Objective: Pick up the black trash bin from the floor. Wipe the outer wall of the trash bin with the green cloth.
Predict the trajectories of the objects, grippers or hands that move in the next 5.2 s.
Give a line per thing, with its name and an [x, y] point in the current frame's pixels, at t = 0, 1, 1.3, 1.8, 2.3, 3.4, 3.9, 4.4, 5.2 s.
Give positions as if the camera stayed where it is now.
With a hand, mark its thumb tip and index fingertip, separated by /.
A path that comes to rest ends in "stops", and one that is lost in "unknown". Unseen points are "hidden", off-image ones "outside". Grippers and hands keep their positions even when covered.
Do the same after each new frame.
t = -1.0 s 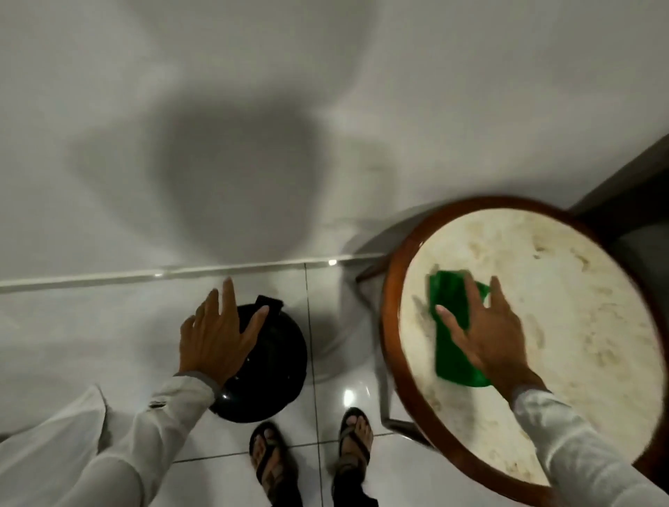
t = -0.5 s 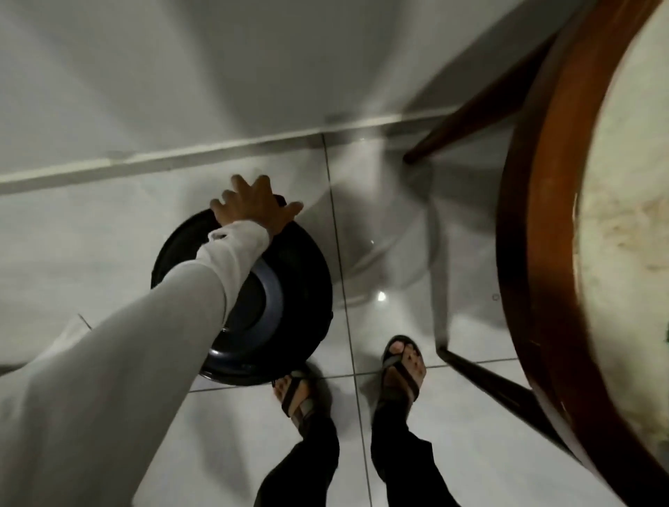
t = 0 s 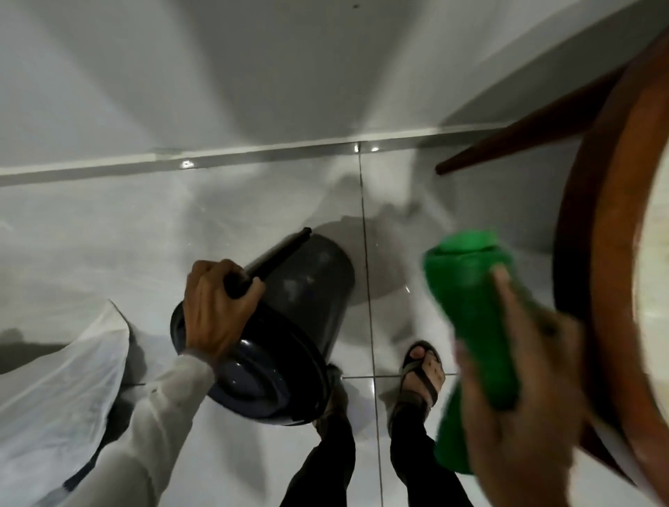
black trash bin: hidden [244, 344] [246, 336] [257, 324] [272, 323] [266, 330] [261, 345] [267, 360] [272, 367]
green cloth: hidden [308, 285] [310, 276] [353, 275] [328, 256] [314, 299] [362, 317] [274, 304] [332, 319]

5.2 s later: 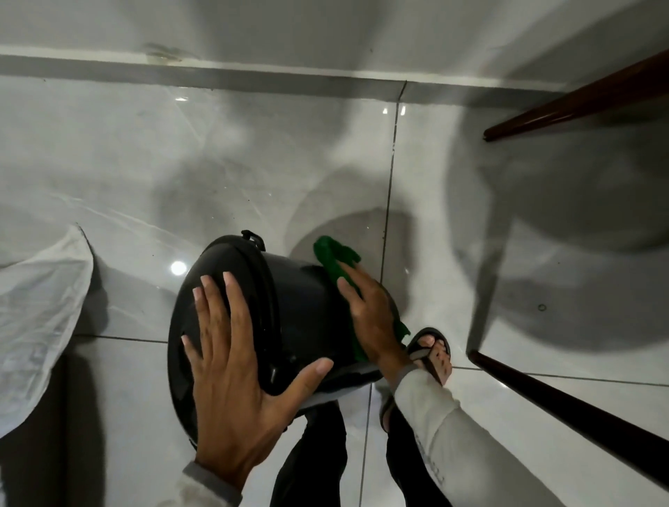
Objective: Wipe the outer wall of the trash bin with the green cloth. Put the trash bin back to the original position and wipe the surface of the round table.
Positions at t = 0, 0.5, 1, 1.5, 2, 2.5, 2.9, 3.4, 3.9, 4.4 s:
black trash bin: [280, 335] [277, 345] [272, 348] [273, 344] [278, 350] [307, 308] [325, 264] [379, 350] [344, 268] [445, 243]
green cloth: [350, 287] [363, 285] [292, 292] [292, 291] [369, 287] [451, 250] [484, 241] [503, 260] [507, 217] outside
left hand: [324, 357]/[230, 271] [338, 396]/[229, 298] [339, 398]/[233, 298] [342, 394]/[242, 296] [322, 368]/[249, 289] [368, 217]/[364, 227] [442, 205]/[412, 220] [459, 286]/[421, 257] [392, 147]/[367, 139] [656, 126]/outside
right hand: [340, 277]/[333, 257] [358, 270]/[357, 267] [284, 280]/[274, 257] [281, 287]/[270, 254] [353, 278]/[359, 273] [463, 241]/[457, 224] [501, 228]/[494, 209] [519, 248]/[512, 227] [523, 208]/[521, 179] outside

